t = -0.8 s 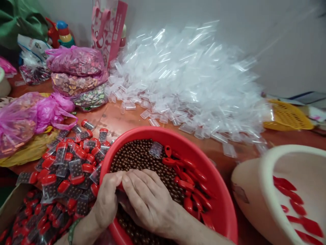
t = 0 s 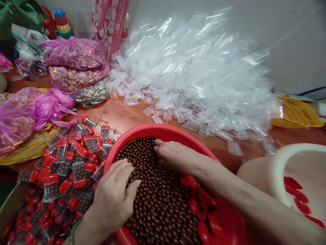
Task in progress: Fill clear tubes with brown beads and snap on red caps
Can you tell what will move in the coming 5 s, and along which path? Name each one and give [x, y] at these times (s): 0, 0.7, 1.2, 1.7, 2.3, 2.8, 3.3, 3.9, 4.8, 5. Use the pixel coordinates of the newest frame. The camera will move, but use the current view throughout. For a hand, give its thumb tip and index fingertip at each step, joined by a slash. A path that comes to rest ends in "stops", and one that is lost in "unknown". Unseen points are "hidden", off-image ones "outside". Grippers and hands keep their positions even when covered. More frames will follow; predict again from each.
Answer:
clear plastic tube: [158, 154] [141, 180] [144, 182] [147, 188] [142, 179] [140, 183] [145, 190] [144, 184] [139, 178] [139, 179]
red cap: hidden hidden [175, 161] [167, 169] [157, 173] [157, 179] [163, 183] [162, 174] [143, 169] [144, 171]
left hand: [130, 175]/[132, 164] [131, 187]/[138, 160] [147, 188]/[150, 170] [155, 196]/[157, 191] [152, 190]/[154, 179] [153, 192]/[151, 186] [160, 200]/[160, 194] [154, 193]/[157, 187] [149, 186]/[150, 183] [148, 187]/[148, 185]
right hand: [159, 157]/[156, 158] [138, 198]/[130, 177] [169, 167]/[162, 155] [178, 163]/[173, 157] [162, 178]/[158, 167] [160, 179]/[149, 176] [162, 185]/[159, 179] [167, 172]/[162, 168] [147, 174]/[145, 170] [147, 174]/[147, 173]

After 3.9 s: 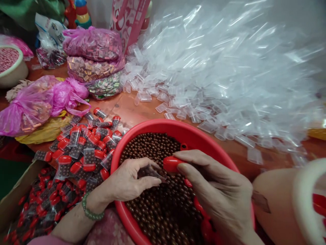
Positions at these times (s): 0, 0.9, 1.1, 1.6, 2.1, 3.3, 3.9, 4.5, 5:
clear plastic tube: [152, 174] [147, 167] [147, 168] [145, 167] [142, 163] [136, 172] [116, 117] hidden hidden
red cap: [173, 165] [153, 159] [153, 161] [150, 159] [146, 156] [138, 162] [120, 111] hidden hidden
bunch of empty clear tubes: hidden hidden hidden hidden hidden hidden hidden [174, 106] [182, 99]
left hand: [161, 182]/[164, 178] [156, 175]/[158, 173] [156, 176]/[156, 175] [155, 172]/[155, 171] [157, 166]/[152, 168] [132, 154]/[143, 163] [131, 113]/[124, 102] [164, 122]/[169, 90] [175, 107]/[183, 88]
right hand: [178, 163]/[173, 159] [156, 164]/[155, 159] [156, 164]/[157, 162] [146, 173]/[153, 157] [134, 176]/[144, 152] [144, 173]/[138, 157] [202, 132]/[234, 114] [176, 122]/[197, 95] [182, 107]/[188, 88]

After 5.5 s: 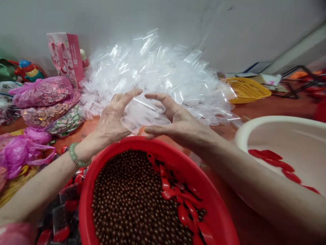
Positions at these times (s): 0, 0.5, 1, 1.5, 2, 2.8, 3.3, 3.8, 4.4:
bunch of empty clear tubes: [144, 114] [136, 168] [131, 168] stops
bunch of empty clear tubes: hidden hidden hidden [139, 132] [140, 130] [152, 132] [143, 128] [143, 116] [145, 154]
left hand: [144, 125]/[142, 94] [129, 179]/[136, 146] [127, 134]/[130, 128] [134, 137]/[137, 127] [139, 144]/[149, 138] [144, 134]/[148, 126] [141, 130]/[148, 120] [146, 117]/[148, 111] [146, 161]/[145, 151]
right hand: [144, 131]/[143, 98] [142, 186]/[135, 146] [196, 148]/[200, 136] [192, 136]/[206, 131] [206, 130]/[217, 129] [151, 141]/[154, 126] [142, 134]/[144, 118] [135, 119]/[141, 104] [142, 162]/[141, 138]

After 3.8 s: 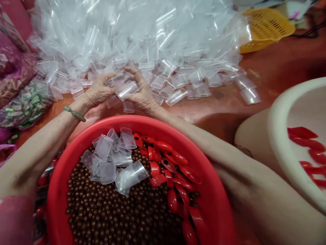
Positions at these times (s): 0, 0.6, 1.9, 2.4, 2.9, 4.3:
bunch of empty clear tubes: [123, 88] [126, 139] [115, 153] stops
clear plastic tube: hidden hidden outside [138, 223] outside outside
left hand: [126, 88]/[127, 80] [124, 155]/[124, 140] outside/[126, 216] [122, 209]/[126, 203] outside/[97, 229] outside
right hand: [112, 93]/[118, 71] [119, 158]/[115, 123] outside [147, 230]/[137, 239] outside unknown

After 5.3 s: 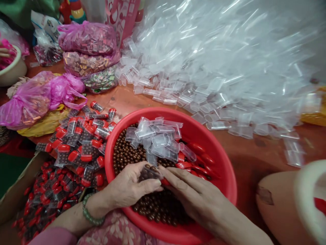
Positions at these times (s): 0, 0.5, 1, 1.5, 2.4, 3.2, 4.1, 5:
clear plastic tube: [151, 174] [153, 174] [152, 172] [148, 172] [148, 173] [146, 174] [147, 178] [150, 181]
red cap: [166, 181] [176, 167] [177, 168] [166, 169] [154, 166] [152, 167] stops
left hand: [171, 185]/[164, 179] [168, 188]/[165, 184] [161, 183]/[166, 179] [158, 180]/[163, 178] [155, 182]/[156, 181] [155, 182]/[155, 184] [150, 184]/[146, 182] [163, 175]/[162, 195]
right hand: [178, 185]/[159, 170] [178, 171]/[174, 165] [178, 171]/[176, 164] [170, 174]/[164, 168] [155, 172]/[152, 165] [152, 172]/[152, 168] [150, 176]/[148, 170] [143, 185]/[147, 165]

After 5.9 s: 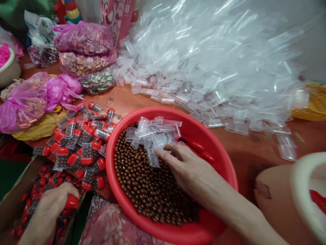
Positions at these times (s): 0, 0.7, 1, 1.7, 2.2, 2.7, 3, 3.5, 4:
clear plastic tube: [160, 144] [160, 178] [152, 178] [147, 176] [149, 176] [148, 170] [151, 171] [144, 163] [151, 178]
red cap: hidden hidden hidden hidden [198, 176] [190, 169] [177, 167] [159, 167] [182, 164]
left hand: [81, 193]/[84, 209] [101, 186]/[112, 189] [125, 166]/[134, 163] [147, 184]/[149, 152] [153, 180]/[158, 179] [158, 177]/[159, 175] [162, 182]/[163, 175] [162, 173]/[158, 168] [164, 187]/[164, 183]
right hand: [167, 165]/[151, 156] [158, 184]/[155, 175] [156, 182]/[151, 185] [148, 188]/[136, 169] [207, 181]/[194, 177] [189, 171]/[182, 170] [191, 154]/[191, 163] [172, 175]/[155, 163] [185, 165]/[179, 159]

